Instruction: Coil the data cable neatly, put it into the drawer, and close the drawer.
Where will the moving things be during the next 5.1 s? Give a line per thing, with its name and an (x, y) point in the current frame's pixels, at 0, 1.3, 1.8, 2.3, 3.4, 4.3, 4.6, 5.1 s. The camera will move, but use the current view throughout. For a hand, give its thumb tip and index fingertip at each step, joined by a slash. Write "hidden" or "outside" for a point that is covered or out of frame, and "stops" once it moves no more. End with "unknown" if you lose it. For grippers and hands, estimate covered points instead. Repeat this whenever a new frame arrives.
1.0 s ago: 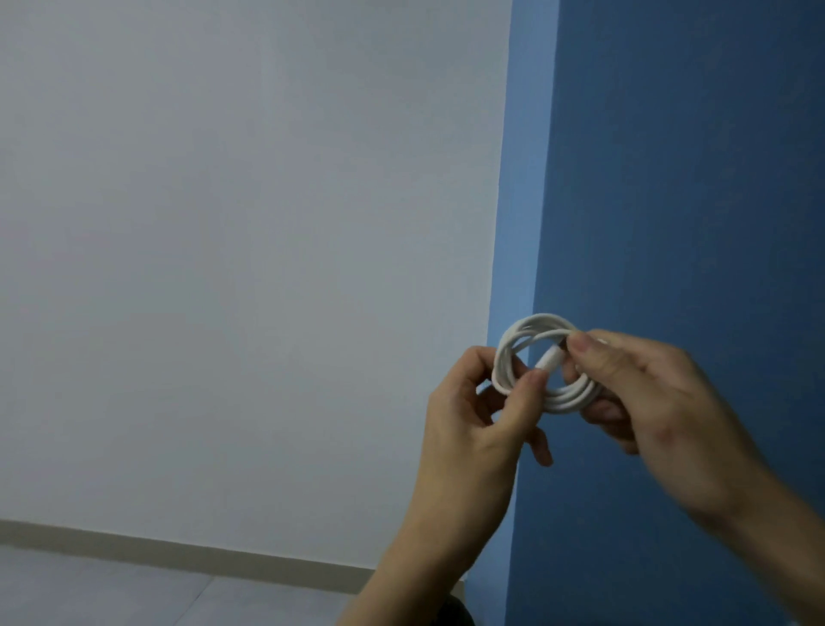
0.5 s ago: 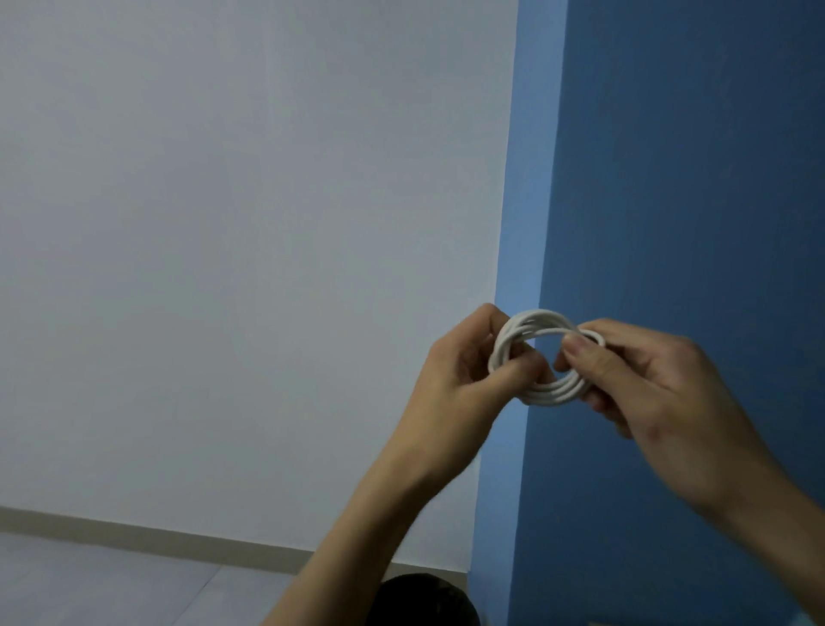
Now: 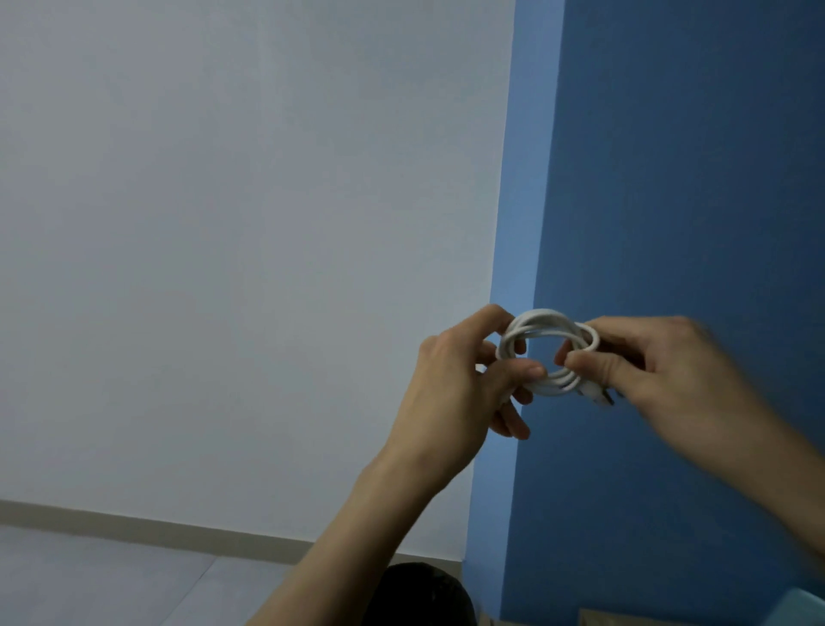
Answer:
white coiled data cable: (548, 352) (577, 369) (594, 406) (606, 570) outside outside hidden hidden
left hand: (530, 358)/(522, 359) (559, 351)/(594, 357) (556, 381)/(603, 396) (554, 522)/(602, 550) outside outside outside outside/(679, 625)
right hand: (559, 351)/(565, 374) (611, 361)/(568, 372) (641, 410)/(575, 402) (617, 550)/(595, 555) outside outside outside outside

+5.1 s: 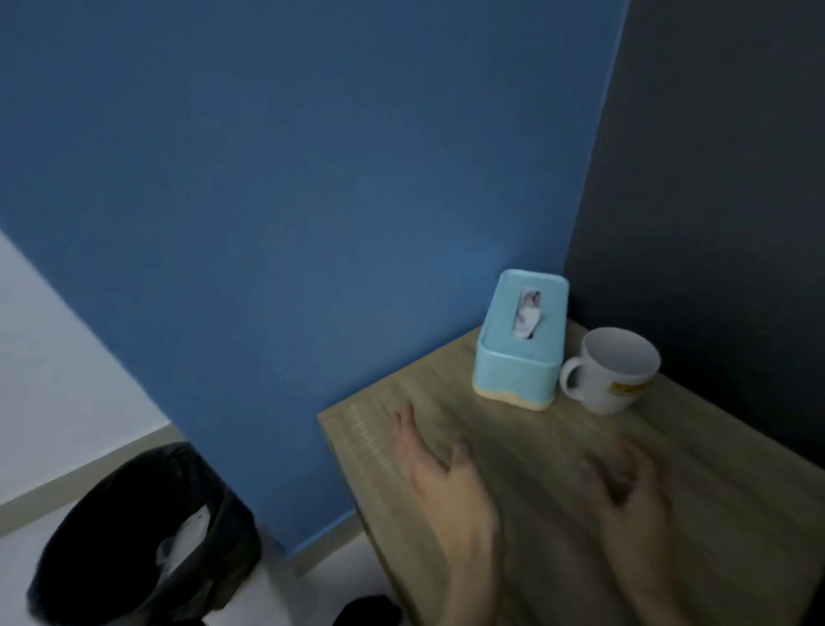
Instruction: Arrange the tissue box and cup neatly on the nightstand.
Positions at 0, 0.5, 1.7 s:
light blue tissue box: (522, 338) (527, 330) (575, 309)
white mug with yellow logo: (614, 370) (617, 369) (678, 372)
left hand: (454, 438)/(401, 400) (532, 377)/(544, 337) (592, 335)/(592, 309)
right hand: (584, 465)/(619, 442) (583, 403)/(635, 371) (637, 392)/(708, 370)

